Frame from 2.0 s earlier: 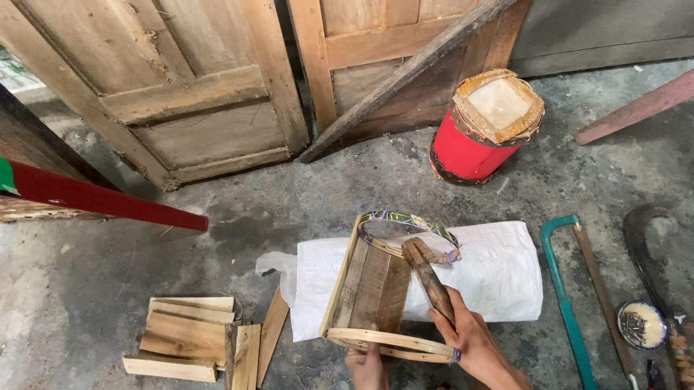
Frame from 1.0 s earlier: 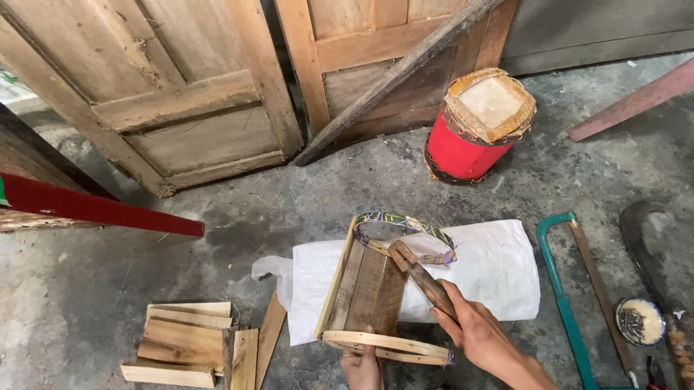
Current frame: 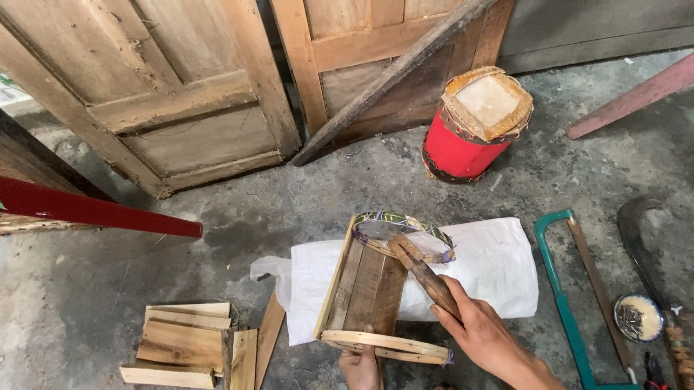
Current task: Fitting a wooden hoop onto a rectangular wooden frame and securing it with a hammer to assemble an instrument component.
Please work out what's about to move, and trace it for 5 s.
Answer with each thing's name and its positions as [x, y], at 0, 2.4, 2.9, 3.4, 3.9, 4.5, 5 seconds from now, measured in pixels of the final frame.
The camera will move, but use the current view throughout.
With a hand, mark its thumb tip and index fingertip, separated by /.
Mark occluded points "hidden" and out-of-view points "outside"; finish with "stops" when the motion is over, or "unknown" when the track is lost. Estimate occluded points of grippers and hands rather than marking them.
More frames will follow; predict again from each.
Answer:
wooden slat frame with two hoops: [370, 289] [344, 274] [368, 269] [368, 270] [393, 271] [418, 255] [430, 248]
left hand: [368, 333]/[369, 334] [323, 315]/[325, 297] [334, 304]/[332, 285] [330, 300]/[337, 285] [359, 295]/[359, 289] [367, 277]/[367, 275] [363, 283]/[363, 254]

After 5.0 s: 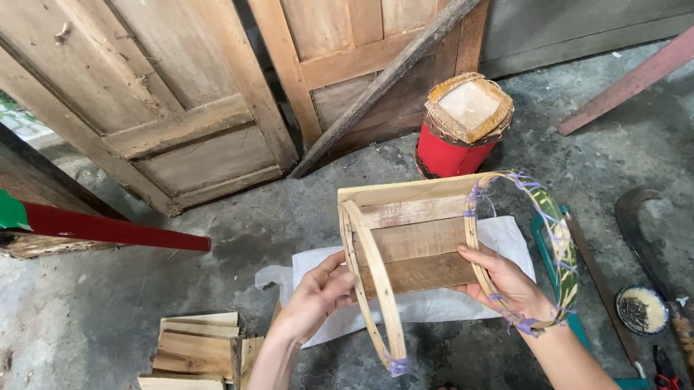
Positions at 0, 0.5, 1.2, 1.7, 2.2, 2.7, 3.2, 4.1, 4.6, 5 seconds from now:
wooden slat frame with two hoops: [414, 244] [412, 244] [410, 246] [396, 256] [396, 263] [384, 264] [372, 270] [364, 273] [360, 277] [363, 281]
left hand: [350, 278]/[352, 253] [360, 289]/[351, 255] [359, 286]/[354, 261] [359, 272]/[353, 248] [360, 280]/[356, 253] [355, 287]/[348, 263] [344, 294]/[335, 273] [340, 304]/[330, 282] [338, 304]/[329, 290] [339, 308]/[327, 288]
right hand: [463, 253]/[446, 243] [461, 254]/[446, 243] [460, 255]/[444, 245] [450, 262]/[435, 244] [442, 266]/[428, 252] [443, 257]/[429, 254] [431, 271]/[423, 258] unknown

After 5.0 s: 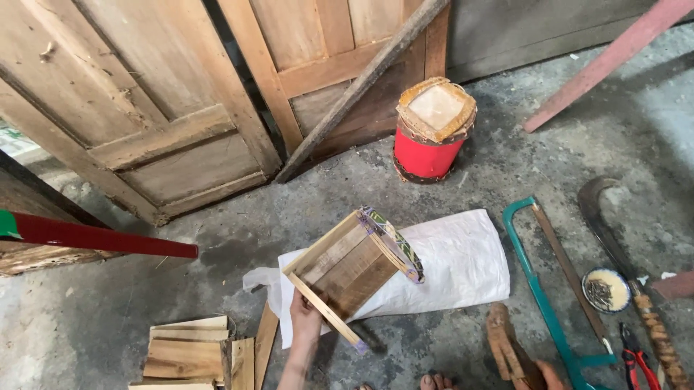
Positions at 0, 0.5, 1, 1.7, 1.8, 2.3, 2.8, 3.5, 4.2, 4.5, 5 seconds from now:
wooden stick mallet: hidden [406, 275] [397, 260] [401, 262] [401, 262] [400, 262] [401, 262] [401, 261] [397, 259] stops
left hand: [325, 299]/[312, 281] [344, 316]/[324, 306] [346, 321]/[321, 308] [345, 320]/[321, 309] [346, 320]/[318, 309] [358, 325]/[320, 309] [359, 327]/[320, 313] [357, 316]/[358, 320] stops

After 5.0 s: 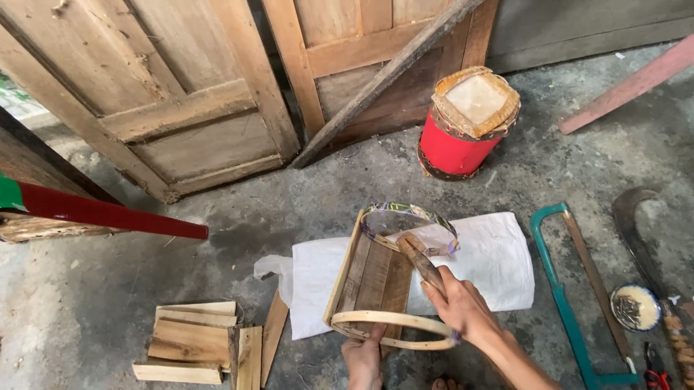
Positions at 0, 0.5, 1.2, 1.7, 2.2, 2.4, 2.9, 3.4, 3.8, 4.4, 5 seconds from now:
wooden slat frame with two hoops: [376, 282] [379, 278] [376, 279] [372, 281] [369, 281] [368, 279] [373, 287] [389, 268] [394, 245] [423, 246] [434, 238]
wooden stick mallet: [426, 269] [428, 269] [428, 265] [470, 307] hidden hidden hidden hidden hidden hidden hidden
left hand: [378, 327]/[377, 328] [380, 326]/[376, 327] [382, 326]/[377, 327] [376, 327]/[373, 325] [371, 327]/[372, 326] [369, 328]/[371, 327] [377, 329]/[375, 325] [388, 310]/[387, 309] [387, 283]/[386, 284] [404, 281]/[401, 281] [406, 290]/[389, 262]
right hand: [427, 286]/[433, 287] [429, 288]/[435, 289] [428, 287]/[434, 279] [474, 336]/[477, 324] [504, 377]/[507, 359] [506, 375]/[506, 361] [408, 320]/[400, 321] [410, 308]/[402, 305] [432, 277]/[424, 271] [449, 255]/[446, 249] [459, 249]/[457, 244]

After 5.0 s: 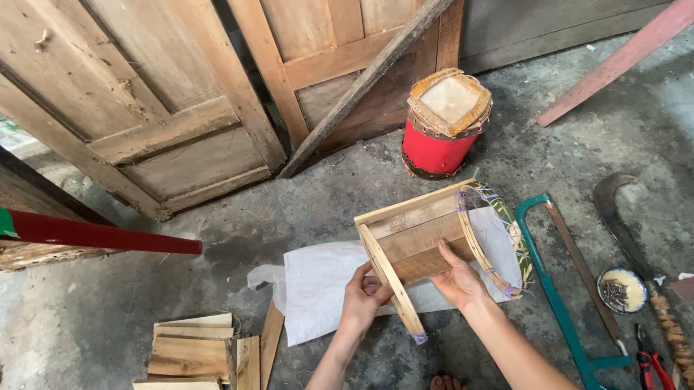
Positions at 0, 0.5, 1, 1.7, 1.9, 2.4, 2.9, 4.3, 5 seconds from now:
wooden slat frame with two hoops: [418, 236] [419, 232] [416, 230] [415, 231] [412, 236] [406, 234] [394, 231] [360, 238] [360, 238]
left hand: [392, 288]/[376, 263] [388, 287]/[372, 258] [386, 288]/[371, 256] [386, 281]/[377, 262] [379, 279]/[375, 262] [381, 288]/[379, 281] [384, 287]/[385, 279] [377, 282]/[379, 279] [378, 281]/[374, 278]
right hand: [443, 245]/[441, 241] [442, 241]/[439, 234] [442, 239]/[441, 231] [443, 236]/[442, 228] [443, 238]/[441, 231] [437, 235]/[433, 228] [426, 225]/[418, 215] [399, 272]/[398, 281] [399, 273]/[405, 275]

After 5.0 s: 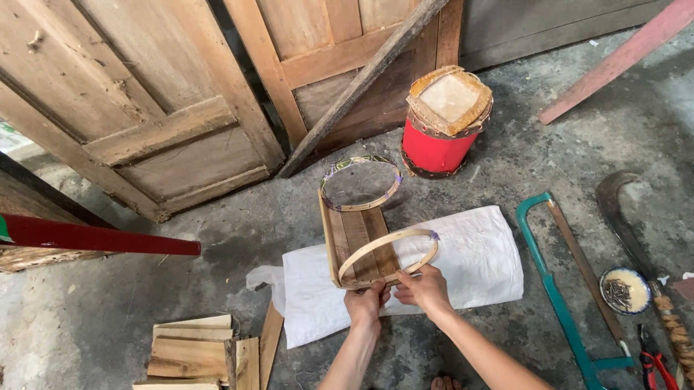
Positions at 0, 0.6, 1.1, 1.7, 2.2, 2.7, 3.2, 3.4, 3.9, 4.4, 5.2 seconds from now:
wooden slat frame with two hoops: [359, 238] [359, 239] [358, 240] [359, 238] [356, 238] [355, 238] [354, 239] [356, 239] [355, 240] [354, 240] [345, 237]
left hand: [378, 282]/[374, 279] [378, 283]/[373, 285] [376, 283]/[378, 290] [378, 283]/[378, 283] [379, 281]/[379, 283] [379, 281]/[379, 284] [369, 290]/[369, 286] [375, 295]/[370, 287] [377, 283]/[377, 285] [376, 283]/[376, 286] [367, 280]/[369, 286]
right hand: [399, 274]/[405, 276] [398, 275]/[404, 275] [399, 277]/[402, 273] [400, 276]/[404, 274] [400, 278]/[403, 273] [399, 278]/[400, 273] [398, 279]/[402, 276] [398, 279]/[402, 275] [398, 279]/[401, 273] [397, 279]/[402, 273] [574, 367]/[573, 363]

